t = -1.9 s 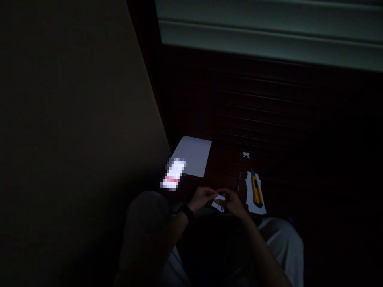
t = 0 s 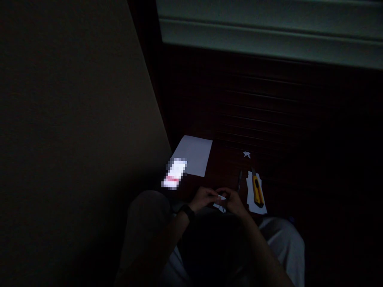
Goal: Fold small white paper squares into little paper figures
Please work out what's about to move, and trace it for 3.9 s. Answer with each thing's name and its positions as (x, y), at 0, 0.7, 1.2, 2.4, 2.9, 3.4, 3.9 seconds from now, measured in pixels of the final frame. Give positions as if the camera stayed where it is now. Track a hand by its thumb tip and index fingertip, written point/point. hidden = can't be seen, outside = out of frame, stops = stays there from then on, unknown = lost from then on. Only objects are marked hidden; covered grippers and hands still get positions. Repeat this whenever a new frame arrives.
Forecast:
small folded white paper square: (220, 203) (220, 204) (220, 204) (223, 202) (222, 205) (222, 203) (217, 195)
left hand: (220, 199)/(220, 197) (221, 199)/(220, 198) (220, 199)/(220, 198) (224, 199)/(223, 197) (223, 200)/(221, 201) (222, 198)/(221, 201) (217, 189)/(216, 193)
right hand: (217, 202)/(218, 192) (216, 203)/(217, 193) (216, 202)/(217, 192) (224, 191)/(223, 188) (222, 193)/(222, 188) (223, 192)/(223, 187) (224, 200)/(222, 193)

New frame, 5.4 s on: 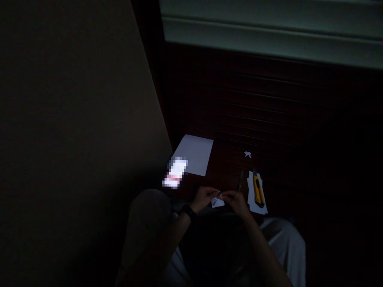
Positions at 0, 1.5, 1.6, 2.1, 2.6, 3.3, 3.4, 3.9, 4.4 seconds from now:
right hand: (222, 196)/(220, 195) (223, 192)/(225, 187) (223, 192)/(223, 191) (223, 192)/(223, 192) (223, 194)/(223, 192) (223, 195)/(223, 193) (222, 194)/(223, 193) (219, 201)/(219, 192) (221, 200)/(220, 191)

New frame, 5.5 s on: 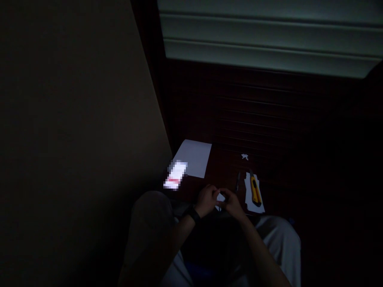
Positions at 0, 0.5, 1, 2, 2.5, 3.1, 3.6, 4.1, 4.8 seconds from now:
small folded white paper square: (220, 202) (220, 204) (218, 199) (217, 197) (217, 197) (217, 194) stops
left hand: (219, 191)/(219, 195) (224, 193)/(224, 195) (220, 190)/(218, 192) (217, 192)/(216, 194) (218, 193)/(216, 194) (217, 194)/(216, 193) (216, 190)/(215, 190) (215, 188)/(214, 192) (217, 190)/(216, 186)
right hand: (217, 202)/(218, 193) (219, 203)/(217, 189) (217, 200)/(218, 189) (221, 196)/(222, 188) (220, 195)/(221, 190) (223, 192)/(220, 195) (221, 195)/(221, 200) (222, 193)/(221, 199) (223, 191)/(221, 194)

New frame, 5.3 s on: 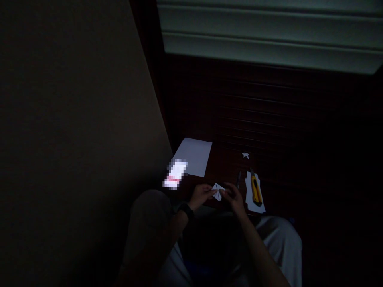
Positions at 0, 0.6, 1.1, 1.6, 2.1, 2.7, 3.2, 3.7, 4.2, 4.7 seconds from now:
small folded white paper square: (218, 191) (218, 202) (217, 203) (217, 197) (217, 199) (218, 196) (215, 191) (214, 196) stops
left hand: (217, 191)/(216, 192) (220, 202)/(217, 200) (219, 203)/(214, 202) (220, 196)/(218, 194) (220, 198)/(218, 197) (221, 198)/(220, 194) (218, 189)/(217, 190) (219, 193)/(218, 195) stops
right hand: (223, 192)/(224, 184) (221, 196)/(222, 200) (220, 198)/(221, 201) (222, 193)/(222, 189) (222, 194)/(220, 187) (224, 193)/(223, 191) (222, 193)/(223, 187) (220, 197)/(218, 194) stops

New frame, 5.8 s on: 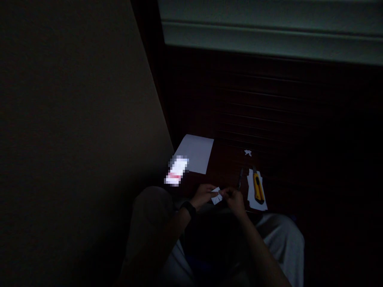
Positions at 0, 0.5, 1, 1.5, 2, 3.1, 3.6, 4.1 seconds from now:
left hand: (220, 193)/(220, 191) (220, 195)/(219, 193) (220, 200)/(219, 193) (222, 196)/(220, 191) (222, 195)/(219, 189) (222, 196)/(218, 190) (220, 198)/(216, 190) (221, 205)/(219, 193)
right hand: (223, 192)/(222, 193) (224, 193)/(222, 193) (223, 196)/(221, 195) (225, 190)/(224, 191) (225, 188)/(223, 189) (223, 191)/(222, 194) (221, 195)/(220, 197) (222, 198)/(223, 203)

